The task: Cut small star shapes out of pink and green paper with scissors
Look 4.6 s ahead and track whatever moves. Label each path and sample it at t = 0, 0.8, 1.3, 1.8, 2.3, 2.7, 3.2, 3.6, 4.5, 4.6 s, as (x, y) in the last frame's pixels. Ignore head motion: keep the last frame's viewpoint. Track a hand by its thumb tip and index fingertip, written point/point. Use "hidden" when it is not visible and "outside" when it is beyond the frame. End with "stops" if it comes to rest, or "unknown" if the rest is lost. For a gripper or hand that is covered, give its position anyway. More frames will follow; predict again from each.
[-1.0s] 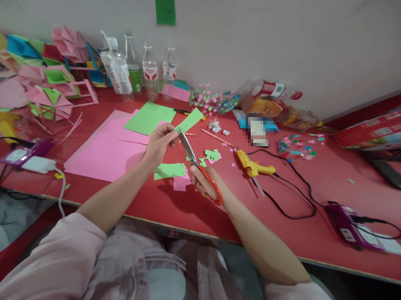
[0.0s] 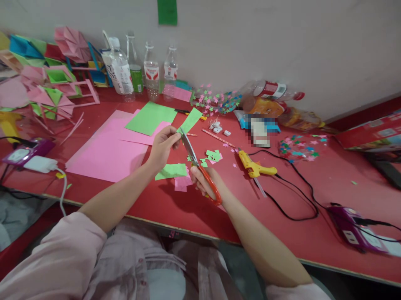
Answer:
green paper strip: (190, 121) (192, 124) (195, 129) (191, 138) (187, 140) (181, 121) (180, 122) (180, 122) (186, 146) (185, 146)

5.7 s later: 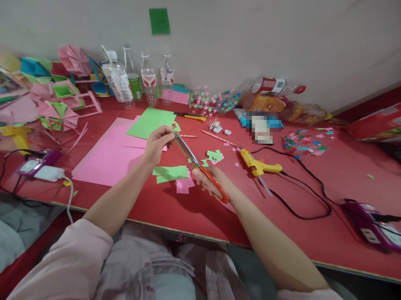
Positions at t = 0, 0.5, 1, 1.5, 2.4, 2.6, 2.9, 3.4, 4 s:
red-handled scissors: (200, 167) (199, 166) (198, 168) (199, 166) (199, 168) (198, 167) (205, 161) (214, 153) (216, 153)
green paper strip: (177, 129) (188, 144) (192, 140) (193, 138) (192, 138) (191, 135) (178, 142) (205, 156) (205, 156)
small green paper star: hidden hidden hidden hidden hidden hidden (171, 130) (188, 143) (192, 159)
left hand: (174, 135)/(172, 138) (175, 134)/(174, 136) (176, 135)/(175, 137) (177, 136)/(174, 139) (177, 135)/(174, 138) (177, 136)/(174, 138) (172, 133)/(167, 136) (186, 144)/(180, 146) (189, 159)/(188, 161)
right hand: (187, 168)/(201, 182) (192, 167)/(199, 184) (188, 169)/(196, 184) (188, 168)/(198, 183) (188, 166)/(198, 183) (187, 166)/(198, 183) (193, 161)/(201, 176) (200, 160)/(209, 167) (205, 157)/(212, 161)

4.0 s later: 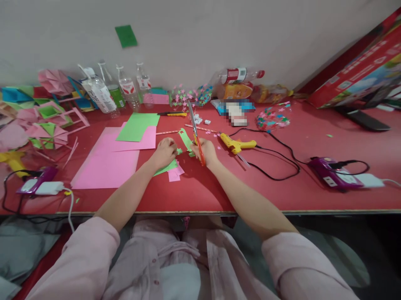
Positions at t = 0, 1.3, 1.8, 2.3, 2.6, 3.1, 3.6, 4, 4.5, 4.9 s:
red-handled scissors: (197, 140) (190, 145) (189, 146) (189, 144) (188, 153) (189, 154) (191, 158) (193, 159) stops
green paper strip: (185, 138) (166, 137) (167, 136) (162, 131) (157, 134) (156, 135) (158, 133) (161, 134) stops
left hand: (176, 152)/(176, 153) (167, 137)/(167, 137) (170, 137)/(167, 137) (166, 135)/(165, 135) (163, 132)/(162, 133) (165, 134)/(163, 136) (167, 132)/(164, 136) (169, 135)/(166, 139) (170, 135)/(165, 142) (171, 135)/(165, 142)
right hand: (189, 146)/(195, 148) (181, 148)/(195, 153) (181, 149)/(195, 154) (180, 146)/(194, 152) (177, 155)/(193, 161) (177, 160)/(191, 166) (179, 163)/(196, 168) (181, 165)/(197, 171) (183, 164)/(195, 174) (184, 165)/(196, 175)

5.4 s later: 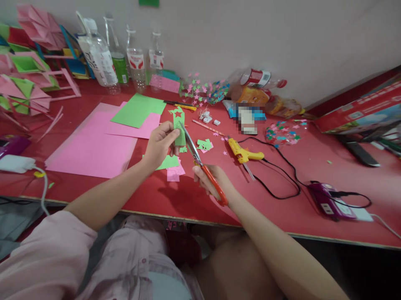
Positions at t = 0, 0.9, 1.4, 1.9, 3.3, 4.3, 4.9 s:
left hand: (184, 128)/(174, 136) (183, 128)/(177, 136) (185, 131)/(177, 137) (179, 127)/(172, 134) (181, 131)/(171, 139) (178, 130)/(168, 137) (177, 121)/(173, 128)
right hand: (191, 165)/(198, 181) (189, 165)/(197, 181) (190, 164)/(197, 180) (191, 164)/(199, 179) (184, 167)/(188, 182) (183, 166)/(194, 180) (185, 167)/(195, 180)

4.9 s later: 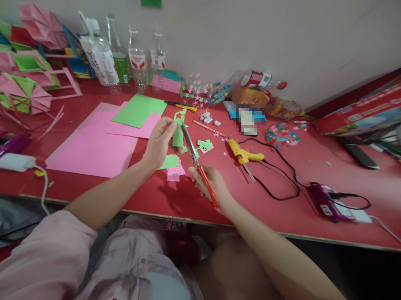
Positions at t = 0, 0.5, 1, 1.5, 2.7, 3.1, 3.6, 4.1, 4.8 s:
left hand: (178, 121)/(174, 128) (178, 129)/(173, 133) (178, 129)/(170, 129) (180, 126)/(173, 128) (179, 130)/(177, 133) (179, 130)/(176, 133) (178, 131)/(174, 134) (178, 131)/(173, 134) (180, 129)/(174, 142)
right hand: (185, 167)/(196, 180) (185, 167)/(196, 181) (188, 168)/(197, 181) (187, 168)/(197, 181) (191, 169)/(198, 181) (191, 166)/(199, 182) (190, 167)/(199, 180) (189, 167)/(200, 180) (194, 167)/(201, 182)

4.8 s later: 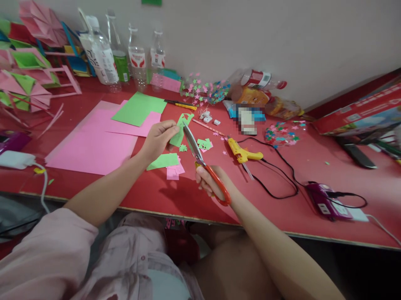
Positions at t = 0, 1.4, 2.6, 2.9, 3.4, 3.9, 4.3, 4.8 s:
green paper strip: (180, 130) (183, 133) (183, 124) (177, 121) (174, 120) stops
left hand: (179, 127)/(174, 140) (182, 129)/(177, 142) (185, 131)/(181, 135) (178, 123)/(175, 126) (177, 120)/(174, 128) (177, 125)/(174, 133) stops
right hand: (193, 165)/(200, 181) (190, 164)/(195, 182) (190, 163)/(198, 179) (188, 164)/(197, 179) (185, 166)/(193, 182) (188, 168)/(197, 182) stops

